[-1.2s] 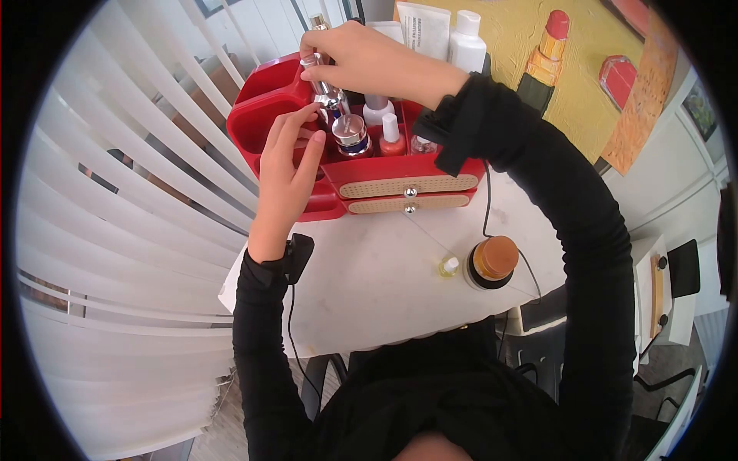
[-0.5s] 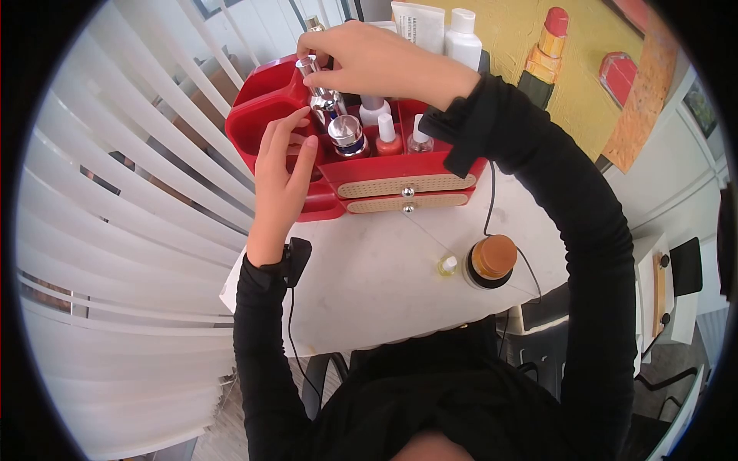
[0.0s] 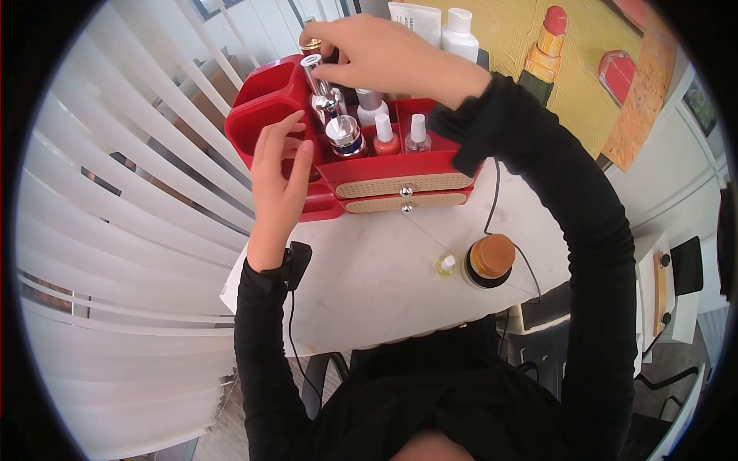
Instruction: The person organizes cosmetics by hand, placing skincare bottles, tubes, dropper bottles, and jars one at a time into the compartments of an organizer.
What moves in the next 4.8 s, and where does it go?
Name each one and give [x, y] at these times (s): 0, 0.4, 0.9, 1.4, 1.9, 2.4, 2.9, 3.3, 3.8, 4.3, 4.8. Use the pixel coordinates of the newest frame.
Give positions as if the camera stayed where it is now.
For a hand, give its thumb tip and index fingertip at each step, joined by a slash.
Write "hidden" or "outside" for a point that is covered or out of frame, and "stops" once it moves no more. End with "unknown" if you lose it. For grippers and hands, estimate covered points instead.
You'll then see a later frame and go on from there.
small yellow bottle with white cap: [446, 265] [446, 265] [449, 265] [431, 219] [422, 83] [415, 107] stops
amber jar stacked on black-lidded jar: [489, 260] [489, 260] [489, 260] [489, 260] [489, 260] [489, 260] [489, 260] [489, 260] [491, 260] [512, 152] [462, 88]
left hand: [305, 142]/[306, 114] [420, 257]/[428, 230] [444, 279]/[454, 256] [431, 235]/[436, 203] [433, 89]/[421, 59] [419, 103]/[415, 87] [435, 84]/[427, 73] [463, 276]/[478, 227] [485, 289]/[489, 235] [505, 196]/[495, 113] [482, 139]/[443, 74]
right hand: [319, 70]/[316, 51] [386, 139]/[374, 112] [500, 272]/[482, 234] [498, 284]/[489, 233] [496, 283]/[493, 235] [485, 291]/[496, 246] [484, 286]/[500, 246] [490, 286]/[503, 240] [492, 278]/[503, 239] [518, 197]/[537, 115] [472, 93]/[475, 41]

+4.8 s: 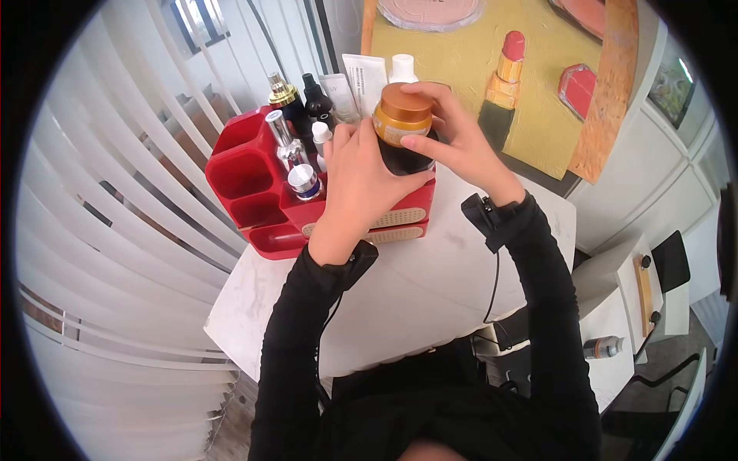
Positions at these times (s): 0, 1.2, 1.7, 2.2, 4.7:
amber jar stacked on black-lidded jar: [404, 130] [407, 140] [404, 147] [400, 147] [396, 146]
left hand: [424, 175]/[385, 120] [416, 182]/[385, 142] [347, 138]/[354, 118] [389, 236]/[395, 221] unknown
right hand: [404, 137]/[406, 87] [397, 156]/[397, 99] [397, 162]/[401, 107] [398, 169]/[399, 109] [396, 164]/[395, 95]

